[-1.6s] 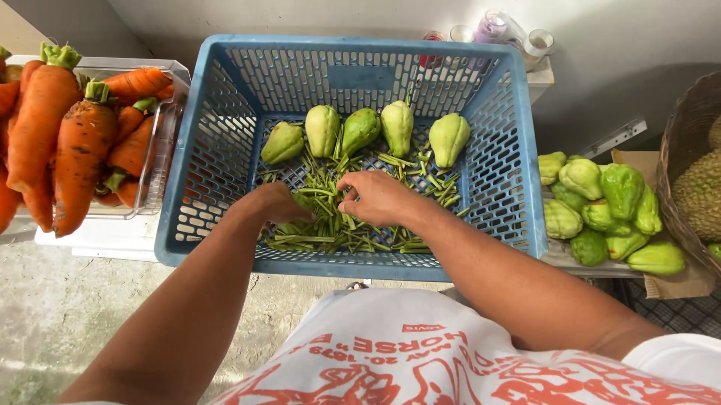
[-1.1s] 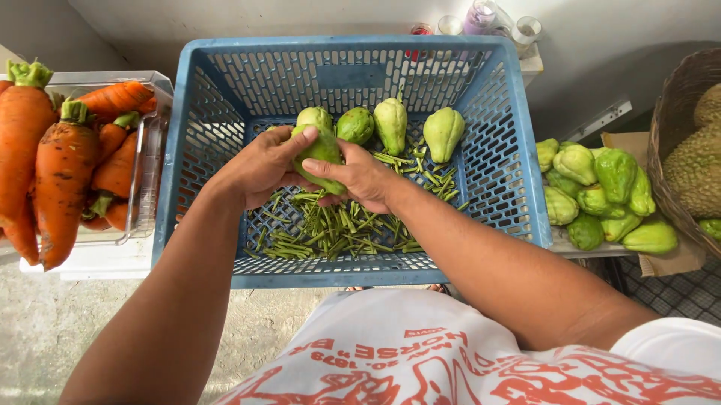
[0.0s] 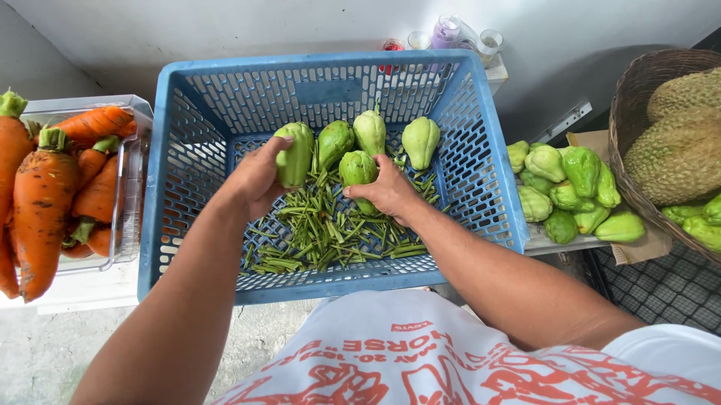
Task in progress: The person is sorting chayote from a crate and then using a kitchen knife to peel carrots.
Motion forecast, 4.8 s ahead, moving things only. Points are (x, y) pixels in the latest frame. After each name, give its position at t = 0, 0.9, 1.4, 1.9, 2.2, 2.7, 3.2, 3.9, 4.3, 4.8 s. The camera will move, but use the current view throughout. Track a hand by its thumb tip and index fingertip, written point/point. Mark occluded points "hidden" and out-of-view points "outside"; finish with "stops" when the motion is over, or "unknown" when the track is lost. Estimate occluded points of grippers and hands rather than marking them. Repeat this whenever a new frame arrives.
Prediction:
green ridged chayote: (293, 155) (346, 153) (387, 154) (433, 182) (525, 176) outside outside outside outside outside
glossy green chayote: (358, 178) (385, 146) (423, 133) (483, 145) (601, 142) outside outside outside outside outside
light green chayote: (294, 142) (294, 142) (303, 128) (293, 137) (305, 107) (677, 144) (675, 162) (676, 162) (676, 155) (663, 157)
left hand: (286, 139)/(292, 148) (350, 138)/(353, 149) (323, 126)/(302, 117) (315, 148)/(272, 124) (316, 87)/(288, 96) outside/(713, 139) (702, 188)/(703, 144) outside outside outside
right hand: (347, 194)/(368, 159) (387, 130)/(370, 137) (446, 116)/(396, 121) (502, 133)/(442, 130) (611, 132)/(541, 126) outside outside outside outside outside

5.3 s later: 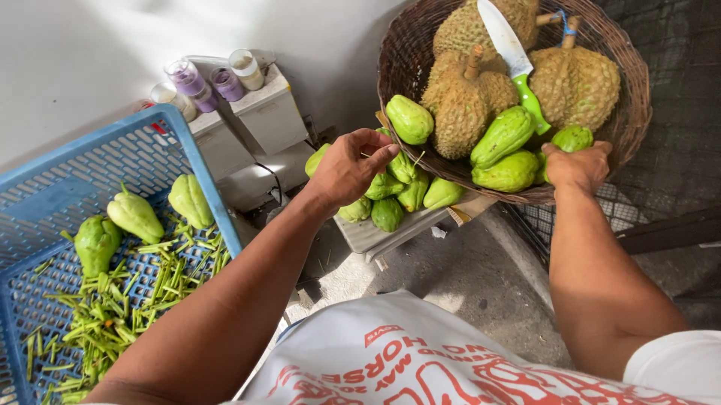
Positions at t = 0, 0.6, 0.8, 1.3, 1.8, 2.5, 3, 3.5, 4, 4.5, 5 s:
glossy green chayote: (570, 142) (555, 143) stops
darker green chayote: (97, 244) (97, 244) (97, 244) (104, 247) (39, 282) (75, 261) (202, 188) (311, 176) (452, 150) (599, 92) hidden
pale sprouting chayote: (135, 216) (135, 216) (135, 216) (142, 223) (135, 229) (121, 234) (558, 143) (592, 134) (591, 135) (591, 135) hidden
left hand: (397, 147)/(389, 153) (175, 218)/(182, 212) (102, 243)/(105, 239) (105, 260)/(75, 252) outside/(39, 273) (12, 243)/(80, 244) (139, 153)/(203, 160) (281, 147)/(320, 143) (433, 118)/(438, 119) (402, 143)/(414, 149) (245, 226)/(264, 217)
right hand: (547, 146)/(596, 147) (522, 103)/(542, 88) (308, 112)/(308, 102) (127, 239)/(145, 217) (112, 253)/(134, 211) (95, 241)/(122, 208) (557, 131)/(588, 131) (575, 135)/(606, 127) (461, 144)/(466, 131) (573, 116)/(628, 83) (564, 80)/(567, 86)

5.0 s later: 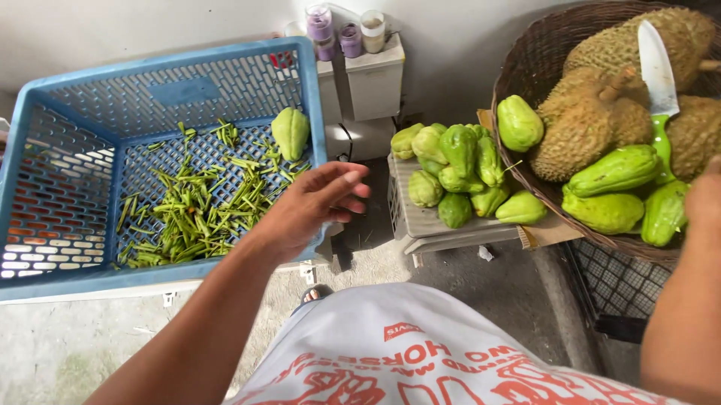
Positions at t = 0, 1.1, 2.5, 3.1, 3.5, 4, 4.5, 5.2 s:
pale pear-shaped chayote: (291, 133) (273, 138) (691, 175) hidden hidden hidden hidden hidden
left hand: (356, 176)/(369, 175) (113, 208)/(125, 199) (307, 171)/(304, 159) (182, 192)/(190, 179) (97, 207)/(105, 194) (40, 205)/(52, 196) (3, 135)/(10, 90) outside
right hand: (709, 168)/(708, 176) (256, 151)/(271, 107) (681, 155)/(707, 153) (297, 113)/(311, 86) (214, 123)/(218, 110) (152, 155)/(172, 155) (22, 110)/(36, 140) (53, 162)/(70, 177)

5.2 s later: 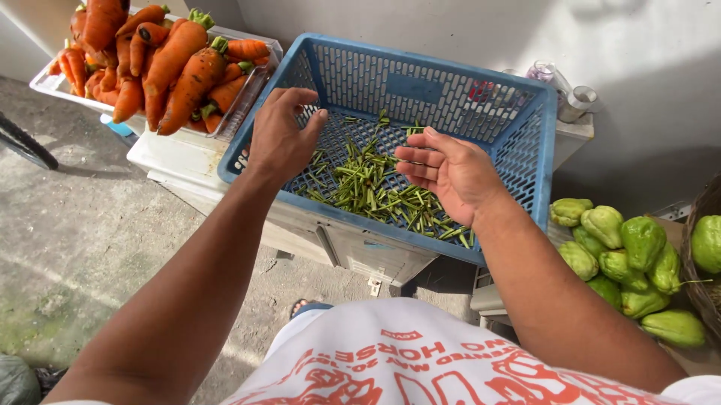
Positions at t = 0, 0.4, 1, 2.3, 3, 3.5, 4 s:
left hand: (324, 114)/(314, 96) (265, 123)/(265, 119) (208, 83)/(217, 86) outside/(707, 277) outside outside (708, 292)/(681, 277)
right hand: (430, 128)/(408, 140) (326, 129)/(324, 141) (319, 121)/(323, 124) outside outside outside unknown

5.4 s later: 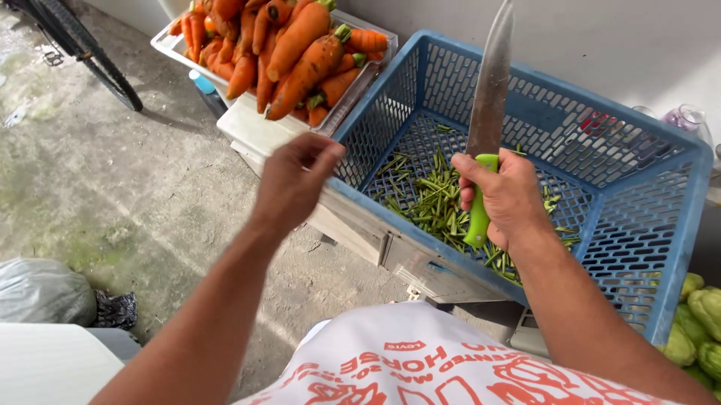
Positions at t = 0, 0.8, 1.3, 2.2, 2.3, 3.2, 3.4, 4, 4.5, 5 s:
green-handled kitchen knife: (488, 121) (507, 120) (431, 100) (407, 93) (409, 92) (559, 134) (581, 135) (557, 111) (557, 98) (558, 101)
small slender carrot: hidden outside outside outside outside (440, 106) (468, 121) (484, 102) (498, 125) (486, 115)
left hand: (341, 149)/(341, 150) outside outside outside outside (458, 70)/(470, 92) (485, 80)/(501, 101) (468, 72)/(482, 79) (500, 124)/(505, 133) (495, 99)/(512, 94)
right hand: (460, 156)/(468, 161) (475, 154)/(482, 163) (414, 134)/(417, 146) (387, 126)/(389, 140) (390, 124)/(392, 138) (537, 153)/(523, 172) (573, 150)/(534, 166) (507, 135)/(505, 140) (520, 123)/(506, 128) (541, 123)/(535, 133)

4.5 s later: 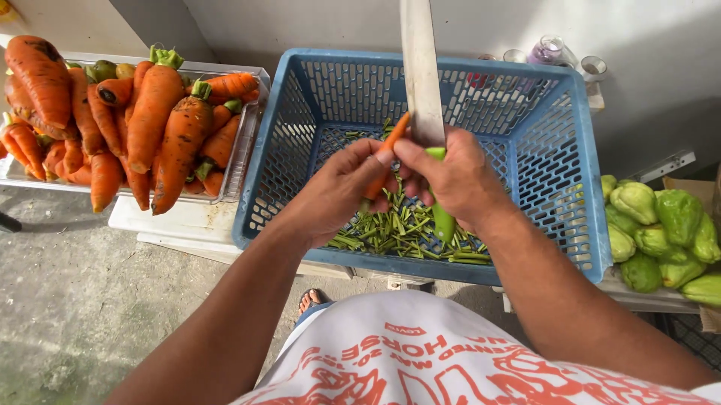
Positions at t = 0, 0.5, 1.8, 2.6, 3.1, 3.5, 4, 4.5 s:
green-handled kitchen knife: (427, 113) (428, 115) (376, 121) (379, 121) (367, 126) (421, 135) (405, 154) (312, 141)
small slender carrot: (386, 155) (371, 147) (368, 168) (369, 167) (356, 165) (328, 154) (86, 124) outside
left hand: (387, 155)/(398, 155) (372, 131)/(388, 113) (383, 146)/(394, 144) (379, 149)/(390, 147) (365, 144)/(379, 142) (335, 139)/(346, 137) (101, 128)/(103, 106) outside
right hand: (405, 144)/(397, 149) (424, 138)/(425, 144) (390, 165)/(388, 123) (395, 158)/(385, 127) (391, 163)/(377, 128) (401, 156)/(405, 166) (390, 166)/(387, 156) (292, 154)/(304, 155)

